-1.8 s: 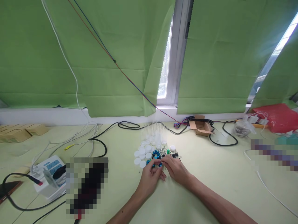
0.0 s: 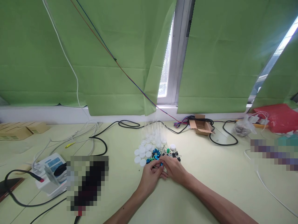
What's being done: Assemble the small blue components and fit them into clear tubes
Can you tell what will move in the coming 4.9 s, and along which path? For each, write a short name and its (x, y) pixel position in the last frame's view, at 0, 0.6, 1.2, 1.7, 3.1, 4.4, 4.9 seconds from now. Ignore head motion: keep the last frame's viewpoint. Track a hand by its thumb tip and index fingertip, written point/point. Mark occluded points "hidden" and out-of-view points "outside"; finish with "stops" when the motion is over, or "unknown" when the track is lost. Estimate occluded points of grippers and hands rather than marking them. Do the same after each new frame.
small blue component: (161, 164) (161, 164) (161, 164) (161, 163) (156, 159) (150, 160) (156, 160)
left hand: (165, 165)/(165, 163) (164, 164)/(164, 163) (164, 164)/(165, 163) (164, 164)/(165, 163) (159, 158)/(160, 159) (156, 156)/(157, 160) (158, 158)/(159, 160)
right hand: (164, 162)/(159, 163) (164, 161)/(159, 161) (164, 161)/(159, 161) (164, 161)/(159, 161) (165, 160)/(161, 160) (162, 165)/(157, 162) (160, 162)/(160, 154)

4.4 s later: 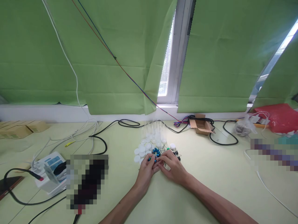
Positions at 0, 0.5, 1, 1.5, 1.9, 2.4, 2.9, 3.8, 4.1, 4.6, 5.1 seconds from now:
small blue component: (150, 159) (156, 160) (158, 159) (159, 159) (159, 159) (156, 158) (160, 158) (160, 162) stops
left hand: (155, 155)/(156, 159) (158, 157)/(159, 160) (161, 160)/(162, 161) (161, 160)/(162, 159) (160, 159)/(162, 159) (158, 158)/(158, 158) (161, 161)/(162, 157) (163, 164)/(164, 160) stops
right hand: (161, 164)/(157, 161) (160, 162)/(160, 153) (159, 163)/(160, 154) (160, 162)/(162, 155) (160, 161)/(162, 154) (163, 156)/(163, 154) (163, 156)/(163, 154) (164, 159)/(159, 156) (163, 161)/(157, 158) stops

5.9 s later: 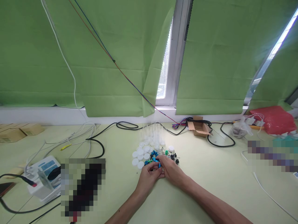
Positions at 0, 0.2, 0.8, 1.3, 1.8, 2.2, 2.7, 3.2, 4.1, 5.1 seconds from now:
left hand: (164, 167)/(163, 164) (162, 164)/(163, 163) (155, 158)/(157, 160) stops
right hand: (162, 165)/(155, 160) (163, 163)/(156, 159) (167, 157)/(164, 159) (166, 164)/(164, 166) (167, 163)/(164, 168) (168, 164)/(164, 167) (165, 163)/(165, 167) (163, 162)/(163, 166) (162, 162)/(160, 165) (163, 164)/(157, 167)

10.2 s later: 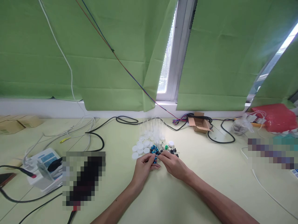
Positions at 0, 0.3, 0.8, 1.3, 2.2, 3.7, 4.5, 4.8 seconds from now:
right hand: (164, 159)/(157, 160) (163, 159)/(157, 160) (162, 159)/(157, 160) (162, 162)/(157, 160) (159, 165)/(161, 171) (160, 164)/(161, 167) (160, 164)/(155, 166) (161, 162)/(156, 167)

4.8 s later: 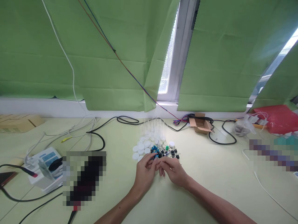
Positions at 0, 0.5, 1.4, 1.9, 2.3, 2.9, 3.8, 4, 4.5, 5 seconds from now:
right hand: (162, 163)/(156, 167) (158, 167)/(157, 167) (163, 159)/(159, 163) (162, 162)/(155, 163) (158, 166)/(156, 166) (160, 164)/(159, 168) (163, 163)/(157, 162) (163, 164)/(157, 162) (162, 163)/(163, 168) (162, 164)/(165, 170)

